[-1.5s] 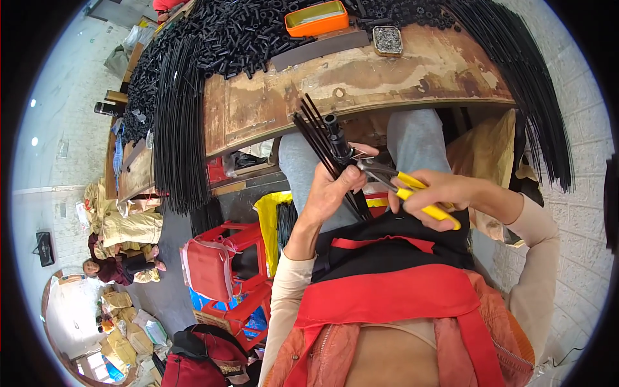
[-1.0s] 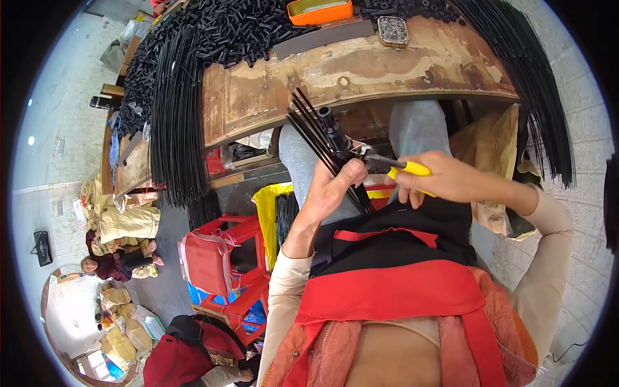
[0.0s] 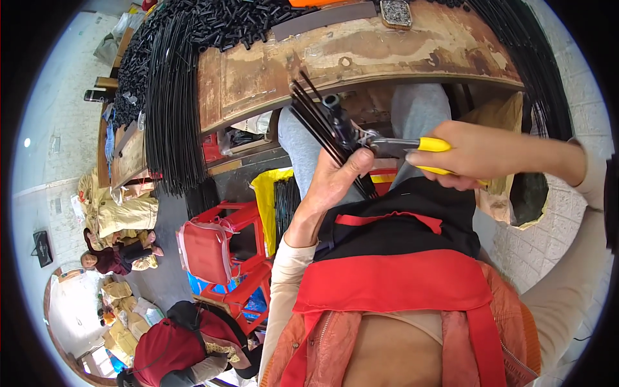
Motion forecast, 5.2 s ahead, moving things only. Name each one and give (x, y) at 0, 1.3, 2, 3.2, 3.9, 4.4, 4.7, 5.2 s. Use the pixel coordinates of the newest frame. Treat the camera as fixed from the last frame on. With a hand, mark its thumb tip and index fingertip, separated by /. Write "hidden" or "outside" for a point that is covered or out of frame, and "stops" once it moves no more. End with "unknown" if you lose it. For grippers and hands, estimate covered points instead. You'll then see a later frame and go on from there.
yellow-handled pliers: (414, 151) (405, 117) (415, 150) (418, 131) (426, 167) (410, 150) (409, 151) (411, 131)
black umbrella rib assembly: (337, 141) (338, 137) (345, 140) (347, 133) (355, 147) (345, 139) (345, 141) (345, 123)
left hand: (371, 157)/(364, 149) (368, 136)/(365, 150) (377, 153)/(372, 154) (385, 139)/(388, 117) (390, 162)/(395, 130) (380, 145)/(382, 128) (379, 143)/(380, 135) (376, 125)/(369, 98)
right hand: (412, 168)/(440, 184) (429, 125)/(394, 92) (435, 185)/(424, 147) (438, 149)/(437, 121) (440, 189)/(428, 185) (421, 168)/(416, 154) (418, 167)/(417, 162) (408, 135)/(410, 127)

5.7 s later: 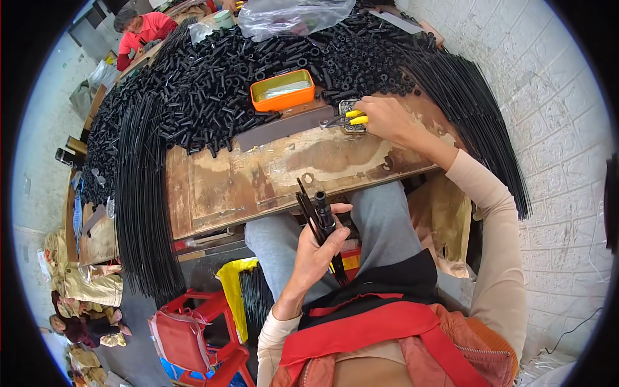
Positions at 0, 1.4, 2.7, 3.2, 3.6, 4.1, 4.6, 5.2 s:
yellow-handled pliers: (348, 119) (376, 195) (390, 229) (375, 227) (381, 260) (381, 261) (384, 252) (400, 139)
black umbrella rib assembly: (323, 230) (308, 261) (326, 260) (312, 262) (323, 267) (321, 268) (325, 262) (210, 289)
left hand: (344, 231)/(344, 209) (307, 254)/(319, 217) (329, 264)/(346, 220) (310, 260)/(340, 223) (323, 265)/(350, 253) (319, 271)/(347, 254) (320, 265)/(351, 246) (139, 323)/(145, 261)
right hand: (365, 117)/(360, 112) (357, 222)/(354, 219) (355, 253)/(357, 241) (375, 247)/(376, 241) (383, 275)/(373, 258) (382, 277)/(380, 271) (392, 271)/(384, 250) (366, 269)/(359, 259)

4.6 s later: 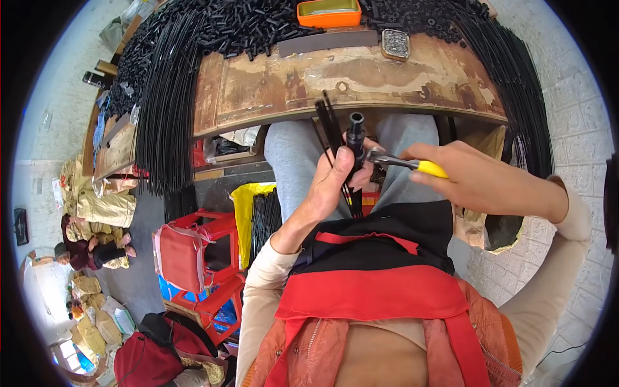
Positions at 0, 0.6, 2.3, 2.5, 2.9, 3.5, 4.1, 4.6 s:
yellow-handled pliers: (410, 164) (441, 75) stops
black umbrella rib assembly: (346, 158) (217, 161) (369, 173) (371, 187) (376, 198) (382, 173) (367, 131) (373, 145)
left hand: (342, 151)/(377, 153) (130, 188)/(157, 126) (371, 169)/(366, 159) (369, 175)/(369, 172) (373, 191)/(372, 187) (379, 171)/(382, 159) (367, 122)/(359, 117) (381, 135)/(386, 114)
right hand: (417, 182)/(410, 162) (386, 192)/(380, 179) (376, 173)/(391, 161) (378, 190)/(389, 173) (387, 206)/(391, 186) (400, 165)/(399, 153) (416, 29)/(417, 19) (390, 93)/(386, 93)

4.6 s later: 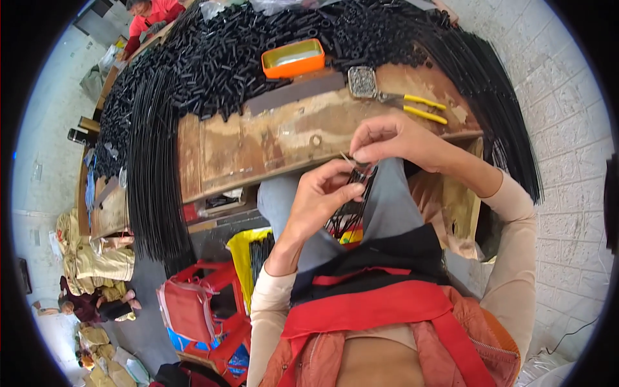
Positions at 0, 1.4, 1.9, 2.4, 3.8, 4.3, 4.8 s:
black umbrella rib assembly: (352, 198) (395, 232) (396, 232) (378, 227) (372, 227) (375, 224) (378, 230)
black plastic notched cap: (362, 163) (410, 197) (422, 204) (404, 194) (398, 183) (395, 188) (403, 191)
left hand: (358, 188)/(360, 165) (401, 216)/(404, 209) (399, 215)/(398, 209) (391, 214)/(379, 204) (387, 214)/(394, 188) (387, 209)/(388, 196) (390, 209)/(393, 200)
right hand: (361, 148)/(357, 147) (416, 201)/(419, 184) (419, 224)/(428, 206) (404, 206)/(414, 192) (406, 184)/(401, 177) (405, 189)/(400, 181) (409, 210)/(416, 192)

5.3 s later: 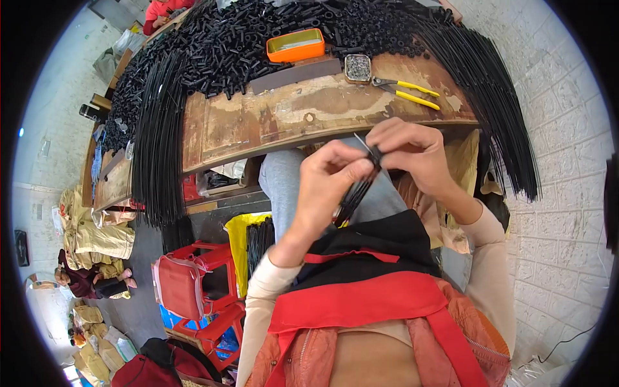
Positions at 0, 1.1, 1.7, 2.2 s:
black umbrella rib assembly: (356, 192) (311, 177) (305, 176) (308, 157)
black plastic notched cap: (374, 153) (293, 135) (286, 127) (291, 143)
left hand: (368, 167)/(364, 158) (302, 145)/(287, 127) (295, 137)/(294, 120) (315, 149)/(307, 126)
right hand: (380, 178)/(383, 156) (311, 175)/(310, 172) (306, 179)/(307, 178) (360, 154)/(358, 153)

